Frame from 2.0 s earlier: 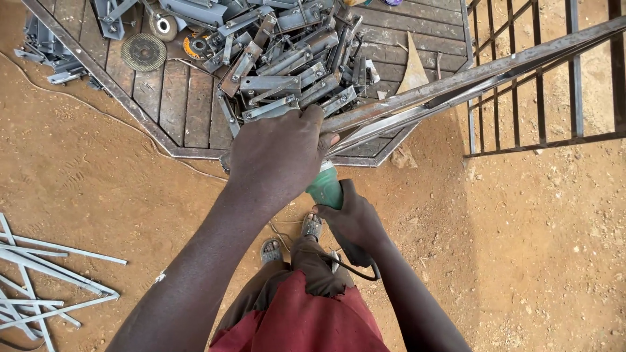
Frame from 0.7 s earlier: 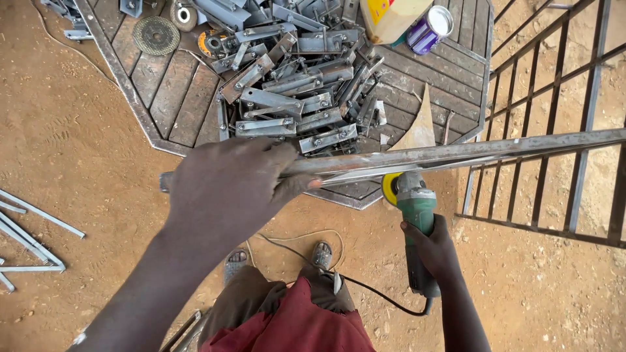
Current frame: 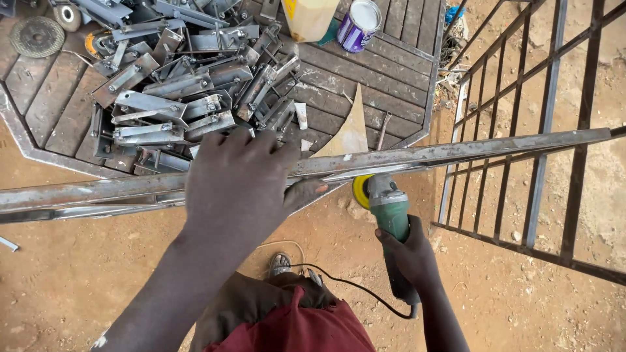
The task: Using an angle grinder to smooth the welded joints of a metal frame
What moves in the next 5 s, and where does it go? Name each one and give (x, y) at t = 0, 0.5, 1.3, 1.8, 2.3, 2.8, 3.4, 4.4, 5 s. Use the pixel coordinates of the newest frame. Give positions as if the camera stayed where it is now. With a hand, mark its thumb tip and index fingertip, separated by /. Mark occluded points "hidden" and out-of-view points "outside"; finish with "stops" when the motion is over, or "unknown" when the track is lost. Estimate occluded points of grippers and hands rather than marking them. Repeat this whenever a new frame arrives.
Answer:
green angle grinder with yellow disc: (392, 223) (370, 225) (454, 220) (455, 206) (440, 210) (429, 205) (436, 210) (526, 258) outside
welded metal frame: (303, 176) (332, 172) (328, 169) (333, 172) (333, 170) (339, 165) (344, 169) (348, 173) (349, 205)
left hand: (321, 188)/(286, 146) (322, 184)/(313, 162) (249, 164)/(263, 139) (289, 180)/(244, 181) (291, 171)/(241, 177) (298, 166)/(243, 173) (306, 175)/(239, 181) (291, 189)/(238, 189) (290, 238)/(246, 245)
right hand: (380, 232)/(398, 224) (358, 241)/(379, 229) (443, 223)/(452, 226) (446, 204)/(452, 209) (426, 216)/(446, 218) (414, 210)/(439, 210) (423, 218)/(446, 214) (517, 263)/(516, 258) outside

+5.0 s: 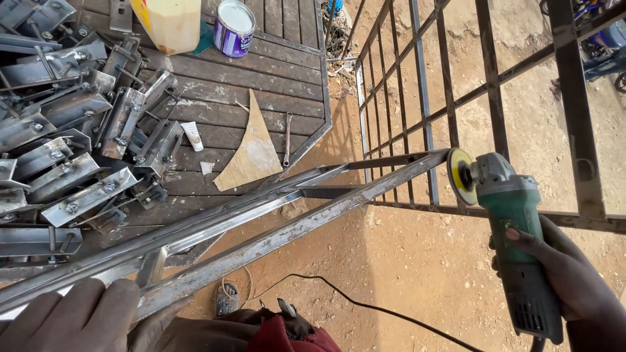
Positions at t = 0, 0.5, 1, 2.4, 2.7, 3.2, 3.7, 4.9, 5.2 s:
green angle grinder with yellow disc: (514, 230) (499, 239) (490, 234) (484, 249) (474, 273) (479, 271) (338, 315) outside (311, 315)
welded metal frame: (245, 235) (246, 241) (243, 231) (197, 261) (209, 259) (208, 262) (164, 254) outside outside
left hand: (178, 299)/(117, 331) (165, 317)/(128, 324) (173, 311)/(110, 325) (74, 315)/(104, 339) (157, 304)/(113, 333) (166, 307)/(119, 332) (127, 299)/(62, 306) outside outside
right hand: (509, 233)/(501, 222) (494, 244)/(489, 228) (475, 245)/(492, 237) (469, 256)/(480, 244) (459, 284)/(470, 274) (466, 281)/(474, 268) outside/(354, 316) outside (281, 337)/(327, 320)

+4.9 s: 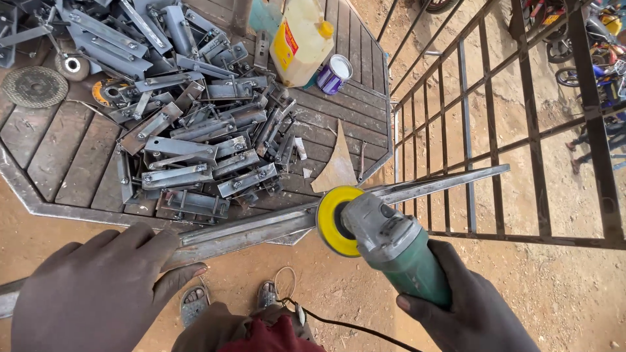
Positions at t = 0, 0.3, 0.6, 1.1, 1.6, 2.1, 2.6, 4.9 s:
green angle grinder with yellow disc: (406, 256) (476, 244) (406, 261) (416, 240) (423, 238) (332, 266) (309, 309) hidden
welded metal frame: (259, 230) (239, 238) (222, 231) (219, 220) (241, 215) (231, 219) (187, 230) (77, 237)
left hand: (194, 272)/(155, 253) (168, 265)/(160, 282) (203, 256)/(162, 259) (11, 270)/outside (14, 249)/outside (31, 253)/(14, 273) (7, 254)/outside outside
right hand: (398, 297)/(417, 260) (462, 251)/(479, 251) (390, 292)/(407, 279) (408, 266)/(421, 251) (412, 267)/(436, 249) (327, 321)/(351, 283) outside/(314, 330) unknown

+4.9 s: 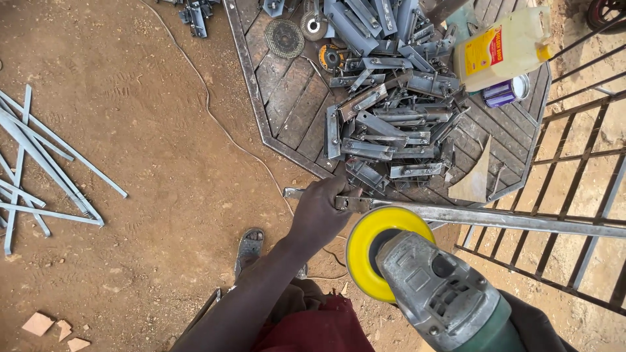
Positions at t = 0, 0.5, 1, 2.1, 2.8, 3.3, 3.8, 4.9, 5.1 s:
green angle grinder with yellow disc: hidden hidden hidden outside outside (475, 350) (441, 308) (324, 296) (330, 300)
welded metal frame: (445, 215) (456, 219) (465, 226) (519, 253) (417, 266) (296, 262) (208, 308) (183, 282) (184, 282)
left hand: (363, 193)/(345, 208) (362, 202)/(343, 214) (356, 205)/(339, 215) (444, 197)/(439, 235) (413, 256)/(391, 273) (275, 277)/(258, 281) (287, 247)/(271, 247) (244, 301)/(226, 291) (239, 299)/(226, 284)

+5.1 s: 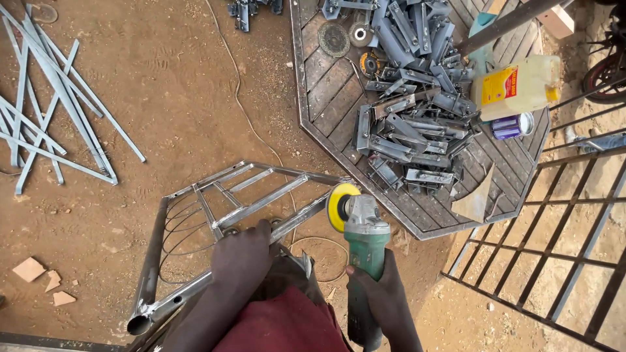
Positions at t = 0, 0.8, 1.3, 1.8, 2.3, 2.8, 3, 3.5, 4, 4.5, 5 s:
green angle grinder with yellow disc: (365, 254) (369, 258) (365, 254) (376, 243) (381, 248) (339, 229) (344, 218) (330, 207) (332, 192) (234, 243) (196, 258)
welded metal frame: (230, 223) (235, 228) (230, 226) (235, 224) (240, 220) (227, 208) (235, 204) (219, 205) (206, 201) (237, 182) (222, 181)
left hand: (276, 247)/(265, 233) (265, 254)/(269, 248) (271, 247)/(260, 237) (276, 241)/(259, 238) (266, 243)/(258, 239) (260, 221)/(248, 220) (242, 219)/(232, 216) (152, 253)/(135, 229) (140, 241)/(126, 237) (150, 237)/(133, 238) (147, 233)/(130, 232)
right hand: (350, 267)/(365, 259) (355, 278)/(372, 262) (354, 269)/(366, 255) (363, 260)/(376, 250) (366, 264)/(382, 253) (332, 259)/(354, 231) (337, 246)/(357, 213) (319, 236)/(341, 208) (322, 224)/(339, 190) (235, 282)/(249, 229) (202, 300)/(210, 242)

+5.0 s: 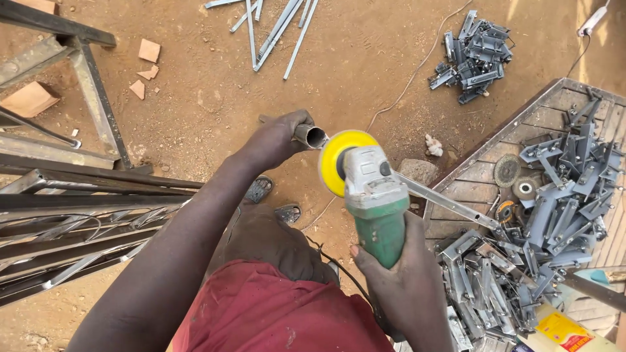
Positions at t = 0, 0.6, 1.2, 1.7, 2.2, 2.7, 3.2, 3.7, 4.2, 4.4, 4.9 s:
green angle grinder with yellow disc: (378, 220) (467, 272) (417, 292) (404, 235) (430, 203) (435, 211) (404, 211) (397, 197) (388, 198) (399, 204) (423, 218)
welded metal frame: (401, 181) (374, 174) (429, 157) (436, 182) (436, 170) (435, 167) (428, 169) (424, 159) (422, 156) (419, 158) (426, 167)
left hand: (311, 148)/(308, 135) (302, 149)/(309, 141) (370, 166)/(384, 127) (444, 198)/(425, 176) (450, 177)/(424, 162) (447, 173)/(421, 158) (458, 172)/(416, 155) (465, 160)/(420, 147) (469, 156)/(423, 142) (467, 158)/(422, 142) (456, 170)/(421, 150)
right hand: (355, 251)/(391, 220) (438, 287)/(465, 277) (415, 291)/(409, 290) (394, 241)/(398, 237) (417, 203)/(422, 201) (426, 210)/(425, 207) (392, 221)/(402, 214) (383, 202)/(401, 197) (375, 205)/(394, 198) (386, 207)/(403, 201) (410, 223)/(417, 216)

